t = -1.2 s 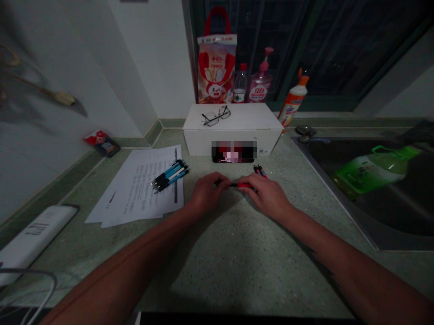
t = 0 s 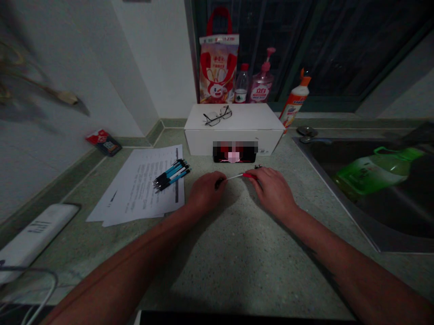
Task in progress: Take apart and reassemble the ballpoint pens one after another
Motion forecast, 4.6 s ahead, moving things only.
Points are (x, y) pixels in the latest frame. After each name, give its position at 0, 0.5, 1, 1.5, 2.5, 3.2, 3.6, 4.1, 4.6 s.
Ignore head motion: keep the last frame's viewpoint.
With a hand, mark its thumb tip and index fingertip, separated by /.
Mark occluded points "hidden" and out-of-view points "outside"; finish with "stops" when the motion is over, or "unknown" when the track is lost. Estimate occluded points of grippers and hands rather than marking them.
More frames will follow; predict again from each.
red pen barrel: (250, 177) (243, 192) (238, 191) stops
black grip section of red pen: (220, 181) (215, 180) (216, 180) (220, 182) hidden hidden hidden hidden (238, 182)
thin white ink refill: (235, 177) (229, 173) (230, 175) (238, 178) (235, 205) (234, 205) (233, 200) stops
left hand: (223, 181)/(225, 182) (220, 178)/(221, 180) (221, 179)/(223, 181) (224, 183)/(227, 178) (232, 194)/(233, 193) (228, 183)/(228, 187) (228, 182)/(232, 184) (238, 193)/(240, 181) (229, 182)/(231, 181)
right hand: (250, 178)/(244, 176) (245, 191)/(240, 193) (240, 186)/(238, 186) (250, 178)/(246, 179) (245, 197)/(246, 198) (244, 201)/(246, 203) (242, 197)/(247, 200) (238, 195)/(235, 193) (245, 182)/(244, 186)

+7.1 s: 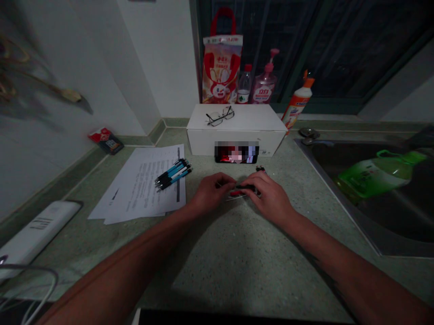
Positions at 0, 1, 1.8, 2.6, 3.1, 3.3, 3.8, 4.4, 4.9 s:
black grip section of red pen: (243, 187) (243, 185) (240, 184) (249, 212) stops
left hand: (233, 186)/(234, 187) (234, 187)/(235, 187) (232, 185)/(233, 185) (240, 207)/(242, 208) (230, 195)/(229, 196) (228, 197)/(229, 197) (227, 191)/(228, 192) (234, 195)/(233, 195) (233, 195)/(234, 196)
right hand: (243, 189)/(240, 187) (243, 188)/(240, 184) (245, 186)/(241, 185) (246, 188)/(242, 189) (245, 190)/(244, 191) (246, 189)/(245, 190) (245, 189)/(244, 190) (245, 190)/(244, 191) (246, 196)/(247, 199)

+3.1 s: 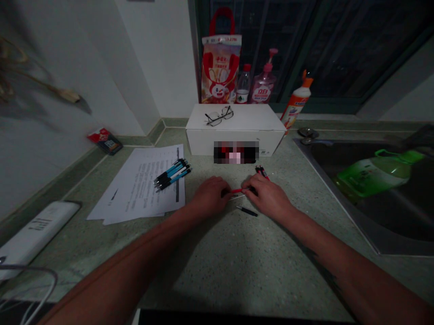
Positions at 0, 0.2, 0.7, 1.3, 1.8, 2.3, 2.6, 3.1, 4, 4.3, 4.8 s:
thin white ink refill: (237, 198) (237, 198) (237, 198) (237, 198) (237, 198) (237, 198) (237, 198) (237, 198) (245, 180) (243, 181) (235, 184)
left hand: (230, 195)/(228, 196) (228, 197)/(229, 197) (226, 191)/(227, 192) (233, 194)/(232, 194) (232, 195)/(234, 196) (226, 196)/(227, 196) (224, 195)/(224, 196) (228, 194)/(227, 196) (228, 188)/(229, 188) (226, 183)/(228, 181) (233, 189)/(234, 181)
right hand: (245, 190)/(243, 191) (246, 189)/(244, 190) (244, 189)/(243, 190) (244, 190)/(244, 191) (246, 196)/(246, 198) (252, 196)/(251, 198) (251, 195)/(251, 197) (249, 196)/(248, 198) (249, 181)/(246, 182) (249, 182)/(246, 183) (243, 187)/(240, 187)

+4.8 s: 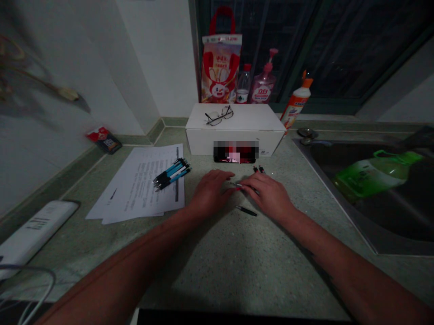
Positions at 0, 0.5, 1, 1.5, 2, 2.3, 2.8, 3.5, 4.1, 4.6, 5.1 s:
red pen barrel: (235, 190) (238, 199) (249, 179) (251, 176) (251, 177) (252, 176) (252, 170) (252, 172) (245, 181) stops
black grip section of red pen: (248, 211) (248, 211) (248, 211) (248, 211) (248, 211) (248, 211) (227, 168) (228, 170) (232, 180) stops
thin white ink refill: (235, 184) (232, 170) (230, 168) (232, 172) (241, 163) (247, 159) (240, 167) (240, 170) hidden hidden hidden
left hand: (232, 189)/(233, 181) (220, 172)/(219, 173) (215, 166)/(216, 167) (218, 170)/(220, 172) (233, 183)/(227, 165) (242, 211)/(244, 210) (219, 172)/(220, 170) (219, 175)/(223, 172) (225, 180)/(229, 180) stops
right hand: (243, 187)/(239, 187) (239, 196)/(240, 190) (249, 180)/(248, 181) (252, 177)/(249, 178) (251, 180)/(243, 164) (253, 178)/(246, 162) (258, 179)/(243, 169) (260, 182)/(243, 171) (247, 183)/(240, 182) stops

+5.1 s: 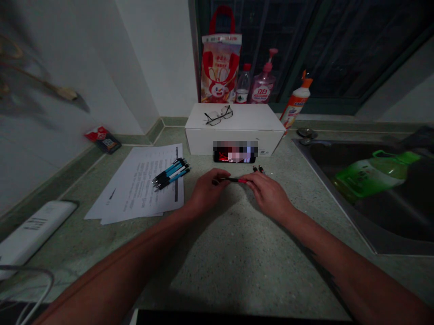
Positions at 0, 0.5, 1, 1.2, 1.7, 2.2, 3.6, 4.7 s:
red pen barrel: (244, 181) (244, 182) (243, 182) (244, 180) (247, 176) (249, 176) (273, 176) (277, 174)
left hand: (227, 181)/(228, 179) (228, 181)/(230, 179) (228, 180)/(229, 181) (228, 180)/(229, 182) (234, 189)/(232, 187) (236, 190)/(234, 187) (233, 191)/(234, 188) (181, 174)/(177, 175)
right hand: (247, 183)/(239, 182) (247, 183)/(238, 183) (246, 184)/(237, 183) (247, 180)/(244, 178) (251, 173)/(255, 160) (252, 173)/(260, 152) (271, 171)/(270, 168) (269, 174)/(272, 170)

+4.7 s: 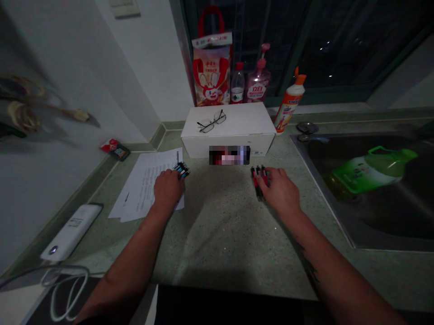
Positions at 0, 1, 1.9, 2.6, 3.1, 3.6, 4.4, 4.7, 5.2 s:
left hand: (181, 178)/(178, 178) (217, 188)/(220, 186) (219, 187)/(219, 187) (220, 188)/(221, 188) (218, 188)/(219, 187) (220, 188)/(220, 188) (216, 188)/(219, 188) stops
right hand: (259, 176)/(264, 171) (240, 189)/(234, 188) (239, 190)/(235, 191) (236, 191)/(232, 189) (232, 192)/(230, 189) (231, 192)/(229, 192) (241, 189)/(234, 187) (241, 195)/(232, 195) (235, 194)/(228, 193)

